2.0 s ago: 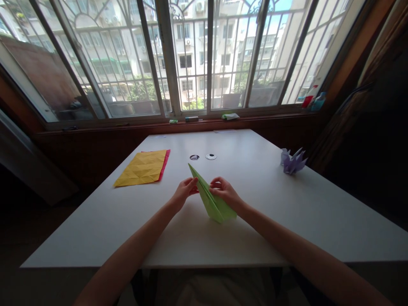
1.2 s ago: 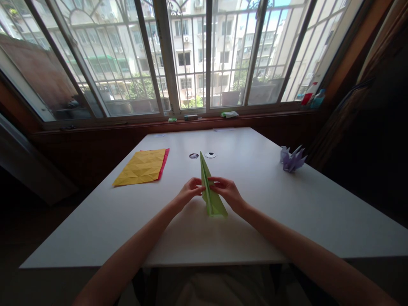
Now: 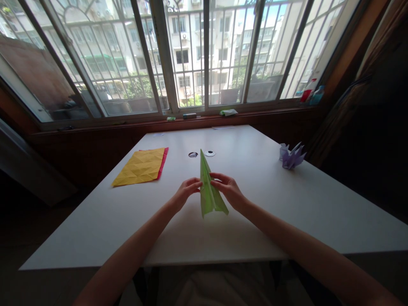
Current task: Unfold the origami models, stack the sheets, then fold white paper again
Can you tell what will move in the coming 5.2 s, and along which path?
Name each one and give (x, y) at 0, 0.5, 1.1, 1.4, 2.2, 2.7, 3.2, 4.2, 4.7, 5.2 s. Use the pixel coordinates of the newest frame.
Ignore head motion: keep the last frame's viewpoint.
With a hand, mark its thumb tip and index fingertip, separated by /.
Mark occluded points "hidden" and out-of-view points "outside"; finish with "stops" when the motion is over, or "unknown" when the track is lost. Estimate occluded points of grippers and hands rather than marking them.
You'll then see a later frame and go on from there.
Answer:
light green origami paper: (209, 190) (207, 187) (204, 190) (204, 192) (207, 189) (206, 190) (206, 192) (205, 191) (206, 191) (196, 201)
left hand: (203, 182)/(206, 186) (203, 184)/(203, 187) (194, 182)/(192, 184) (187, 183)/(183, 183) (205, 191)/(202, 191) (206, 191)/(199, 180) (200, 190)/(200, 190) (202, 190)/(196, 180) (202, 191)/(201, 180) (205, 194)/(201, 186)
right hand: (212, 183)/(208, 175) (211, 182)/(209, 178) (219, 180)/(218, 180) (223, 182)/(221, 181) (216, 191)/(215, 192) (214, 189)/(212, 183) (217, 192)/(214, 192) (215, 190)/(214, 187) (216, 186)/(214, 180) (214, 190)/(212, 181)

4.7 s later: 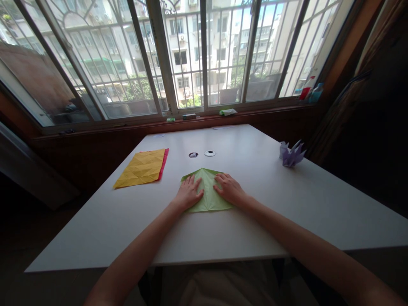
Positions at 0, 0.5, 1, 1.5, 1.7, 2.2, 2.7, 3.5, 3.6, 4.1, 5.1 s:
light green origami paper: (207, 190) (196, 200) (198, 203) (197, 203) (197, 203) (198, 204) (188, 197) (189, 194) stops
left hand: (202, 190)/(201, 179) (206, 193)/(201, 186) (209, 196)/(210, 184) (209, 196)/(209, 184) (209, 196)/(210, 185) (209, 195)/(211, 188) (213, 196)/(213, 190) (216, 205)/(214, 189) (216, 206)/(214, 189) (214, 206)/(213, 189) (217, 195)/(213, 181)
right hand: (216, 186)/(214, 179) (214, 189)/(212, 181) (216, 186)/(217, 186) (218, 183)/(218, 180) (220, 185)/(218, 178) (220, 185)/(217, 184) (214, 190)/(215, 189) (205, 178)/(204, 180) (204, 178)/(205, 180) (202, 179)/(205, 176) (207, 176)/(210, 174)

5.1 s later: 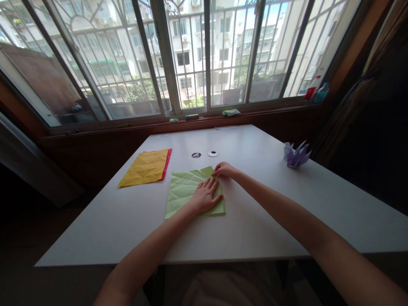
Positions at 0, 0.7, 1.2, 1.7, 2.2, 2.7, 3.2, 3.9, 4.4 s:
light green origami paper: (194, 192) (194, 193) (194, 193) (194, 185) (194, 186) (193, 187) (198, 180) (201, 181) (206, 188)
left hand: (222, 196)/(218, 182) (223, 199)/(221, 189) (225, 200)/(224, 188) (218, 194)/(222, 189) (220, 197)/(222, 186) (220, 199)/(222, 188) (212, 188)/(215, 186) (203, 186)/(205, 179) (205, 188)/(203, 179)
right hand: (212, 176)/(215, 175) (213, 177)/(217, 173) (214, 177)/(217, 173) (222, 179)/(216, 178) (215, 176)/(211, 178) (209, 169)/(204, 170) (218, 183)/(218, 185) (206, 183)/(201, 182) (207, 185)/(202, 180)

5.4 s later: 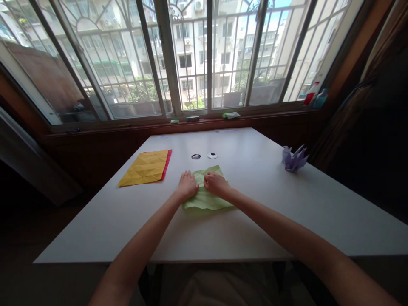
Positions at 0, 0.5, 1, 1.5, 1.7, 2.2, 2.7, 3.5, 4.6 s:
light green origami paper: (205, 190) (206, 192) (204, 194) (205, 193) (205, 193) (203, 194) (201, 194) (193, 150) (208, 189)
left hand: (198, 184)/(195, 176) (204, 186)/(199, 178) (191, 184)/(184, 177) (205, 188)/(207, 178) (204, 191)/(201, 181) (189, 187)/(182, 180) (183, 184)/(181, 178) (180, 166)/(179, 166) (208, 189)/(206, 181)
right hand: (206, 183)/(206, 184) (207, 185)/(204, 179) (207, 185)/(204, 179) (207, 186)/(203, 179) (208, 186)/(204, 180) (207, 185)/(204, 179) (202, 185)/(200, 179) (236, 155)/(236, 148) (211, 187)/(209, 180)

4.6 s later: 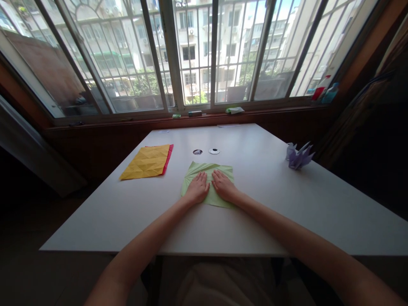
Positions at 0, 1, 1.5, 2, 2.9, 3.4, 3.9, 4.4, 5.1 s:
left hand: (210, 183)/(207, 175) (186, 181)/(188, 174) (208, 177)/(205, 168) (186, 182)/(186, 175) (200, 181)/(198, 173) (196, 181)/(193, 175) (205, 181)/(204, 172) (195, 178)/(191, 171) (192, 175)/(186, 178)
right hand: (213, 181)/(211, 174) (212, 181)/(212, 174) (213, 182)/(211, 174) (212, 182)/(212, 175) (211, 182)/(211, 175) (209, 181)/(206, 175) (203, 174)/(198, 170) (203, 184)/(208, 173) (214, 174)/(215, 163)

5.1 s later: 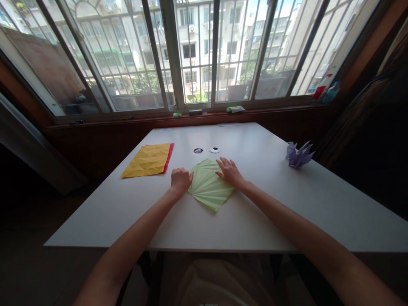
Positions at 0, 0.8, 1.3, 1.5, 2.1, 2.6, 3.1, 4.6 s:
light green origami paper: (210, 184) (214, 186) (218, 187) (219, 186) (219, 186) (220, 183) (216, 186) (208, 188)
left hand: (194, 172)/(188, 175) (210, 176)/(208, 168) (214, 171)/(214, 168) (215, 173)/(214, 167) (207, 172)/(200, 165) (218, 183)/(216, 174) (216, 182)/(209, 182) (203, 180)/(197, 171)
right hand: (215, 172)/(216, 161) (212, 180)/(220, 170) (217, 173)/(212, 168) (215, 175)/(213, 167) (228, 176)/(231, 166) (218, 182)/(214, 174) (221, 180)/(221, 173) (199, 177)/(203, 169)

